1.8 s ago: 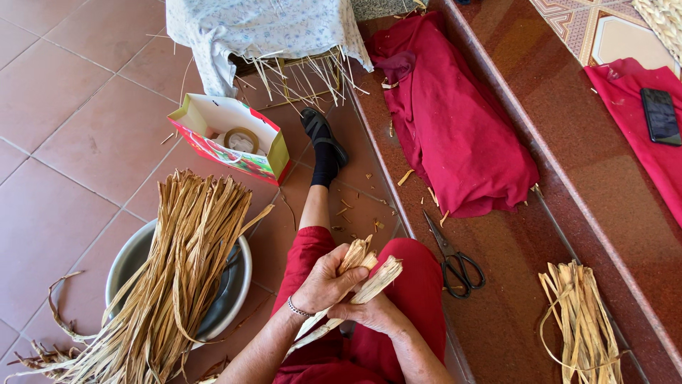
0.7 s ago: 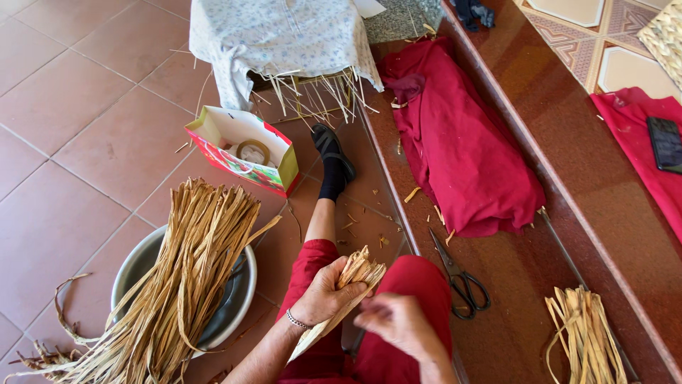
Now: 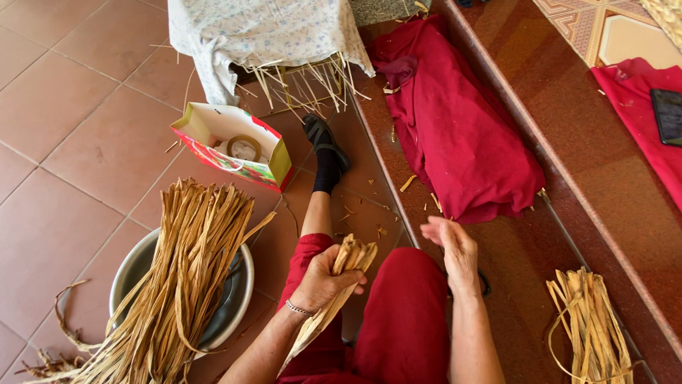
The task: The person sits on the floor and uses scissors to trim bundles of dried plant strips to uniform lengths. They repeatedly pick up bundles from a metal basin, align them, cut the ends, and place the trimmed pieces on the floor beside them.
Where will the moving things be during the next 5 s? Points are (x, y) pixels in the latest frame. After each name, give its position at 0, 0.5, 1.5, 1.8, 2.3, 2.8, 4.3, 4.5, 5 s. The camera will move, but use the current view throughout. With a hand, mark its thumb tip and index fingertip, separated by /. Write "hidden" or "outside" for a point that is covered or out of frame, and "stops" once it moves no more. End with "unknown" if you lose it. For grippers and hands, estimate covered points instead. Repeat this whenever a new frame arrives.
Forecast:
black-handled metal scissors: (478, 279) (456, 262) (336, 281) (347, 289) (369, 293) (365, 296) (366, 298) (361, 296) (356, 297)
small bundle of dried plant strips: (336, 288) (322, 280) (316, 273) (320, 275) (326, 277) (327, 277) (335, 280) stops
left hand: (362, 274)/(360, 257) (344, 264)/(344, 259) (339, 256)/(336, 256) (343, 259)/(340, 259) (349, 262)/(346, 262) (341, 252)/(343, 248) (351, 256)/(347, 246) (341, 252)/(347, 248) (347, 257)/(352, 253)
right hand: (443, 224)/(429, 218) (450, 281)/(464, 260) (394, 283)/(372, 263) (379, 298)/(364, 272) (385, 291)/(367, 287) (382, 296)/(362, 283) (385, 297)/(366, 288) (376, 294)/(361, 288) (376, 296)/(364, 274)

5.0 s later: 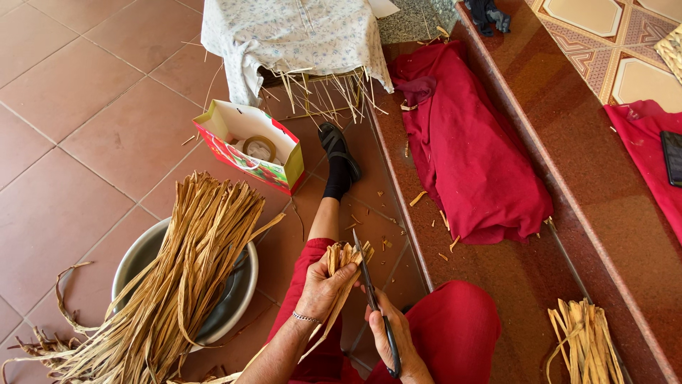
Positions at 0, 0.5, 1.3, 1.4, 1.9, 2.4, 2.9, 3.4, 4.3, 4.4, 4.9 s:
black-handled metal scissors: (374, 301) (382, 300) (416, 289) (419, 290) (403, 287) (377, 296) (379, 298) (392, 293) (409, 283) (410, 282) (387, 288)
small bundle of dried plant strips: (336, 288) (337, 289) (340, 307) (339, 308) (333, 300) (329, 293) (329, 293) (334, 297) (335, 306) (335, 304) (323, 292)
left hand: (352, 265)/(356, 262) (356, 269)/(359, 268) (368, 314)/(369, 270) (365, 310)/(368, 274) (359, 275)/(359, 280) (350, 266)/(354, 275) (352, 265)/(351, 275) (363, 280)/(357, 266) (367, 296)/(370, 283) (365, 292)/(370, 283) (352, 277)/(354, 264)
right hand: (378, 307)/(366, 285) (385, 303)/(371, 301) (386, 285)/(406, 265) (388, 286)/(409, 266) (390, 288)/(391, 271) (379, 303)/(369, 282) (385, 301)/(369, 296) (373, 301)/(377, 282) (380, 289)/(394, 265) (380, 290)/(394, 265) (375, 297)/(373, 276)

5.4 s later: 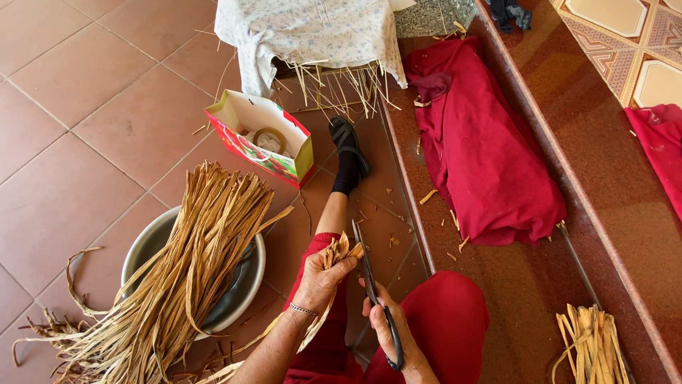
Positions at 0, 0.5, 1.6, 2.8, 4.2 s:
black-handled metal scissors: (373, 293) (374, 296) (404, 293) (418, 280) (376, 292)
small bundle of dried plant strips: (326, 283) (330, 284) (327, 292) (337, 298) (326, 280)
left hand: (352, 261)/(355, 254) (357, 264)/(357, 268) (362, 275)/(359, 262) (372, 286)/(372, 279) (355, 257)/(358, 253)
right hand: (379, 303)/(365, 278) (379, 301)/(362, 297) (371, 299)/(391, 275) (386, 287)/(402, 263) (383, 305)/(370, 278)

